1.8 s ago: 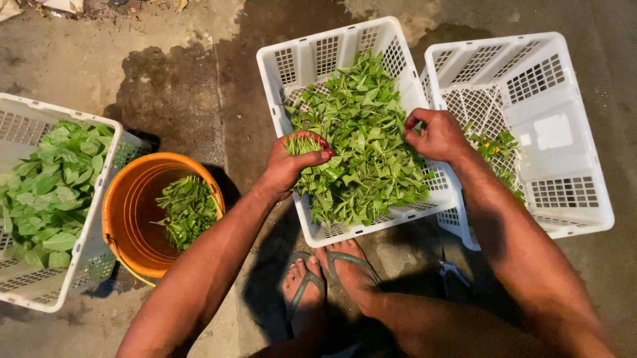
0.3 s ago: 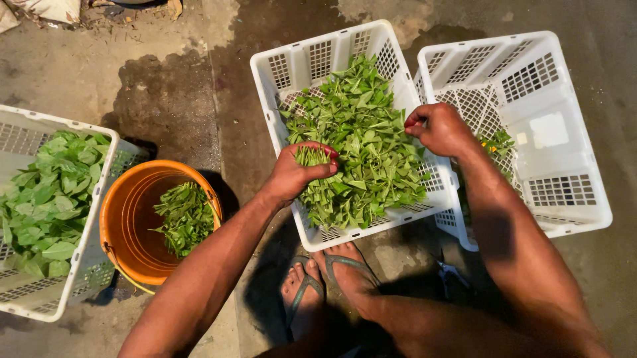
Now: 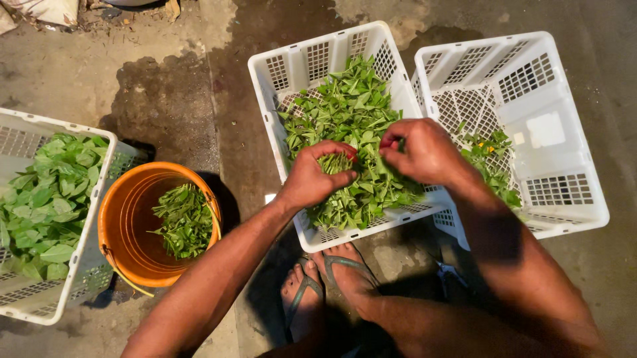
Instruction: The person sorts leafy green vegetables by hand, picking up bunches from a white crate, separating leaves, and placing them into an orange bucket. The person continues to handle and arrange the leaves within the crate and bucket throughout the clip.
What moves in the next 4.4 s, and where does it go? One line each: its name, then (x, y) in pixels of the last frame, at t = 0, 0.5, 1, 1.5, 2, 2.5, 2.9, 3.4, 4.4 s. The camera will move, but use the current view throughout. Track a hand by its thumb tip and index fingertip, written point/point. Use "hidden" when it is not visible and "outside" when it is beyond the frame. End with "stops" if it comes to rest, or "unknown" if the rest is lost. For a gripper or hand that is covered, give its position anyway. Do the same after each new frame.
bunch of leafy green stems: (336, 173) (317, 169) (313, 172) (316, 185) (305, 189) (295, 175) (300, 176) (307, 178) (318, 201)
left hand: (352, 175)/(352, 157) (333, 172)/(335, 155) (336, 172)/(329, 163) (336, 179)/(335, 171) (319, 178)/(321, 175) (311, 163)/(308, 157) (318, 175)/(310, 159) (324, 180)/(320, 168) (329, 209)/(329, 189)
right hand: (385, 153)/(386, 148) (379, 130)/(374, 113) (399, 135)/(400, 134) (356, 183)/(357, 180) (368, 157)/(362, 147) (394, 163)/(394, 157) (416, 150)/(411, 145) (357, 131)/(352, 117) (366, 202)/(368, 201)

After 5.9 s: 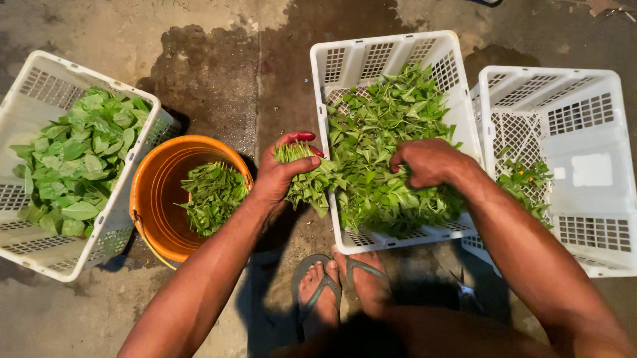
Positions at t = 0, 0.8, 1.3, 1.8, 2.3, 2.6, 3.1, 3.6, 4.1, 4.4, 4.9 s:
bunch of leafy green stems: (307, 172) (317, 169) (317, 169) (313, 163) (310, 164) (311, 165) (347, 184) (360, 198) (363, 193) (350, 180) (348, 175)
left hand: (316, 163)/(313, 137) (328, 163)/(324, 139) (328, 163)/(324, 139) (321, 156)/(317, 133) (318, 156)/(314, 134) (320, 157)/(316, 135) (360, 186)/(359, 163) (380, 212)/(366, 177) (378, 198)/(372, 173) (369, 180)/(362, 162) (367, 176)/(363, 155)
right hand: (415, 185)/(392, 171) (375, 206)/(378, 203) (411, 162)/(407, 151) (353, 181)/(351, 178) (360, 203)/(354, 199) (353, 206)/(349, 202) (379, 183)/(381, 178) (368, 194)/(370, 197) (378, 185)/(378, 182) (448, 102)/(425, 76) (456, 96)/(456, 88)

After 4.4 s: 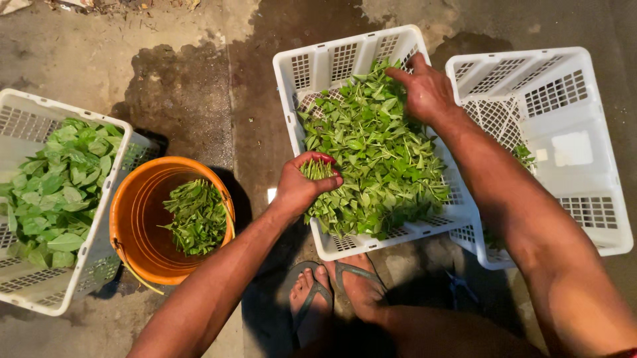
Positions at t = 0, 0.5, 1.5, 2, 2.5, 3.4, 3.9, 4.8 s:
bunch of leafy green stems: (322, 183) (320, 179) (366, 199) (359, 204) (329, 197) (303, 129) (301, 124) (284, 121)
left hand: (341, 181)/(333, 165) (338, 177)/(334, 158) (371, 196)/(377, 180) (368, 204)/(371, 191) (341, 192)/(338, 175) (311, 116)/(307, 106) (310, 112)/(304, 100) (290, 108)/(284, 95)
right hand: (416, 96)/(391, 72) (421, 90)/(421, 82) (403, 155)/(399, 151) (385, 169)/(380, 170) (368, 197)/(363, 191) (368, 111)/(370, 105) (368, 119)/(370, 116) (401, 70)/(403, 71)

